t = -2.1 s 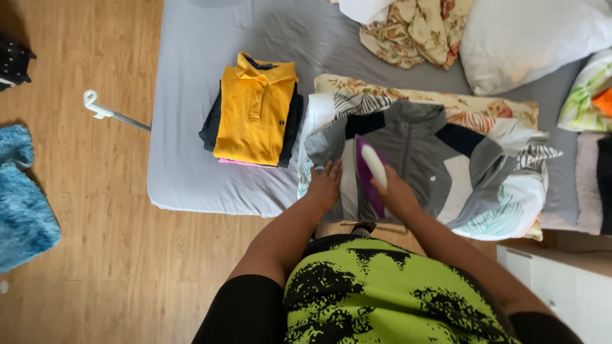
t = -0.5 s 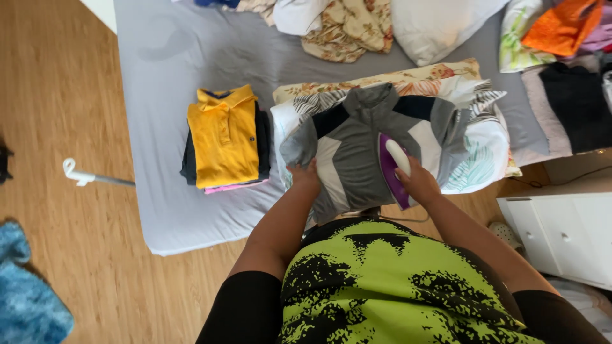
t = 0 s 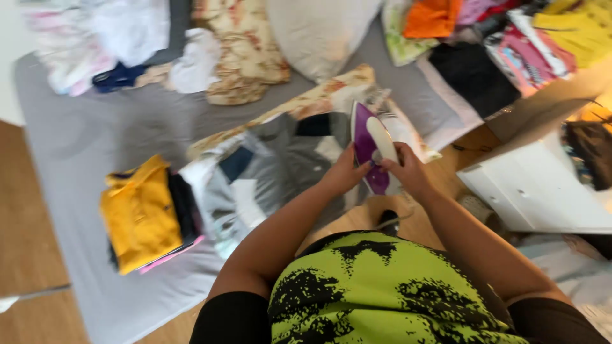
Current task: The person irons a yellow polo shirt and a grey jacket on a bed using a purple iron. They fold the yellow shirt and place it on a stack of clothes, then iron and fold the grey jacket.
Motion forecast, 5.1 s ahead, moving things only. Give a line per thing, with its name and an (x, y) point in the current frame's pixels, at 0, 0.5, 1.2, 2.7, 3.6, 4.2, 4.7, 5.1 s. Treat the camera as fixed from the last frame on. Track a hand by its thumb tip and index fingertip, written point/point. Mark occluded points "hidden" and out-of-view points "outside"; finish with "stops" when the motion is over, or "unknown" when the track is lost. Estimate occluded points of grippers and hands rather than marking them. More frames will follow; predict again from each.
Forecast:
purple and white iron: (373, 148) (426, 96) (447, 73) (439, 96) (439, 96) (439, 96) (439, 96) (375, 169)
grey jacket with white and navy panels: (282, 170) (282, 170) (296, 131) (390, 151) (381, 250) (282, 259) (267, 252) (267, 252)
left hand: (371, 160)/(358, 143) (428, 101)/(410, 88) (360, 116)/(348, 108) (389, 155)/(384, 136) (377, 310)/(364, 286) (275, 303)/(249, 320) (369, 207)/(360, 188) (384, 185)/(361, 163)
right hand: (383, 163)/(389, 148) (430, 113)/(437, 101) (442, 101)/(451, 77) (422, 143)/(410, 119) (442, 103)/(405, 105) (269, 200)/(260, 187) (388, 127)/(374, 119) (400, 184)/(395, 189)

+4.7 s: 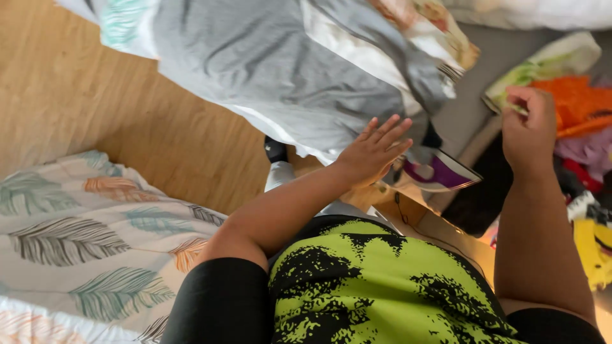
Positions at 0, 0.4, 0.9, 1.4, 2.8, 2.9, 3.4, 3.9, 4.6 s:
purple and white iron: (440, 172) (421, 137) (439, 125) (251, 99) (244, 80) (236, 77) (252, 80) (271, 48) (281, 134)
left hand: (390, 161)/(409, 138) (411, 157)/(426, 120) (299, 107)/(284, 80) (203, 78)/(192, 54) (219, 85)/(202, 63) (224, 84)/(203, 63) (231, 87)/(208, 66) (265, 93)/(245, 64) (217, 132)/(204, 114)
right hand: (508, 113)/(512, 93) (409, 169)/(400, 169) (467, 124)/(437, 130) (256, 110)/(228, 90) (245, 84)/(231, 51) (238, 83)/(223, 51) (255, 87)/(244, 53) (272, 47)/(270, 12) (289, 132)/(262, 105)

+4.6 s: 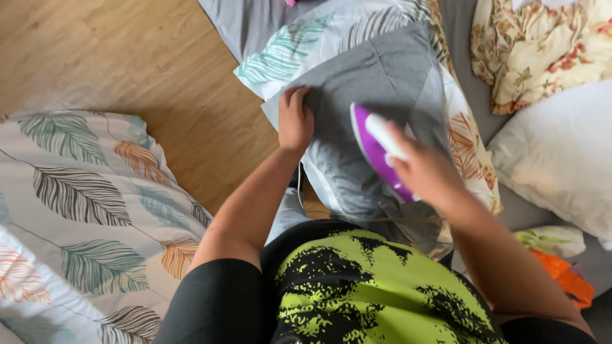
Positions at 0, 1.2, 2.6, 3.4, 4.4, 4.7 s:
purple and white iron: (384, 151) (352, 164) (330, 149) (327, 141) (323, 127) (326, 137)
left hand: (307, 110)/(310, 87) (328, 171)/(314, 144) (304, 121)/(299, 96) (297, 124)/(301, 98) (298, 126)/(296, 100) (296, 129)/(296, 101)
right hand: (395, 154)/(390, 114) (352, 168)/(345, 144) (327, 160)/(330, 128) (324, 153)/(329, 120) (314, 140)/(321, 107) (316, 145)/(324, 114)

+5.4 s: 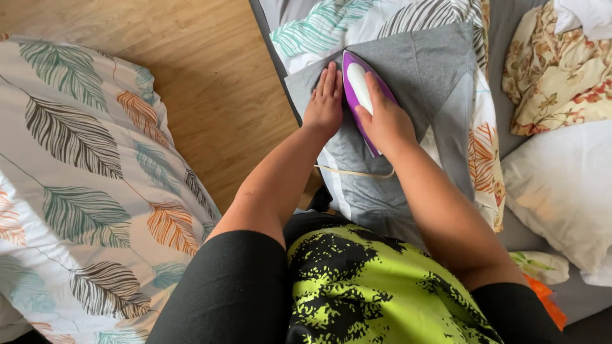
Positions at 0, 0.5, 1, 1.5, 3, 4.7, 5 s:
purple and white iron: (367, 99) (372, 111) (376, 133) (470, 248) (495, 271) stops
grey jacket with white and navy panels: (392, 129) (392, 129) (392, 129) (392, 129) (471, 150) outside outside
left hand: (333, 103)/(337, 73) (325, 106)/(333, 77) (360, 125)/(369, 84) (562, 251)/(551, 212) (551, 147)/(595, 141) outside outside
right hand: (359, 111)/(370, 76) (366, 122)/(377, 86) (383, 153)/(401, 128) (508, 298)/(521, 282) (560, 239)/(569, 238) outside outside

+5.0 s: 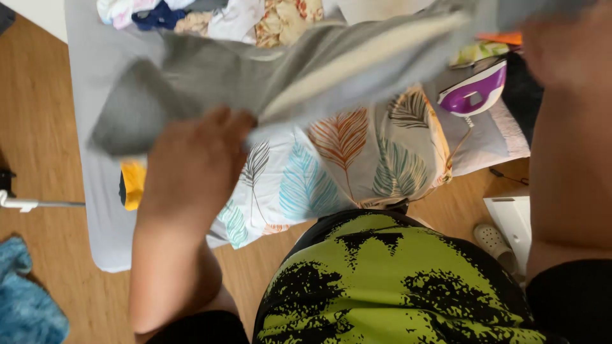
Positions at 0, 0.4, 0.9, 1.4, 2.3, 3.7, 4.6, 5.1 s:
grey jacket with white and navy panels: (296, 81) (310, 133) (319, 128) (321, 127) (354, 140) (344, 133) (314, 131) (326, 140)
left hand: (240, 140)/(246, 126) (337, 203)/(344, 175) (377, 158)/(381, 142) (352, 139)/(338, 125) (312, 202)/(314, 199) (285, 184)/(284, 164) (344, 113)/(339, 100) (299, 103)/(295, 94)
right hand: (507, 60)/(508, 46) (412, 177)/(399, 172) (422, 134)/(412, 128) (420, 107)/(421, 95) (343, 212)/(330, 193) (362, 128)/(362, 122) (401, 88)/(403, 74) (362, 76)/(360, 75)

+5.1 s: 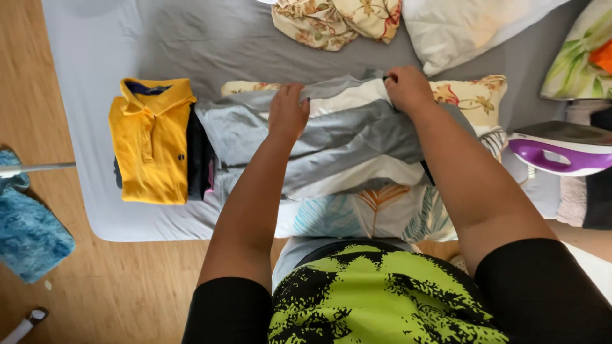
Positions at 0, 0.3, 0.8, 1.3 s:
grey jacket with white and navy panels: (330, 139) (323, 146) (331, 133) (313, 139)
left hand: (305, 102)/(302, 88) (310, 99)/(301, 94) (292, 101)/(292, 88) (303, 148)/(304, 138)
right hand: (389, 81)/(388, 78) (380, 85)/(383, 84) (421, 75)/(429, 40) (309, 150)/(306, 129)

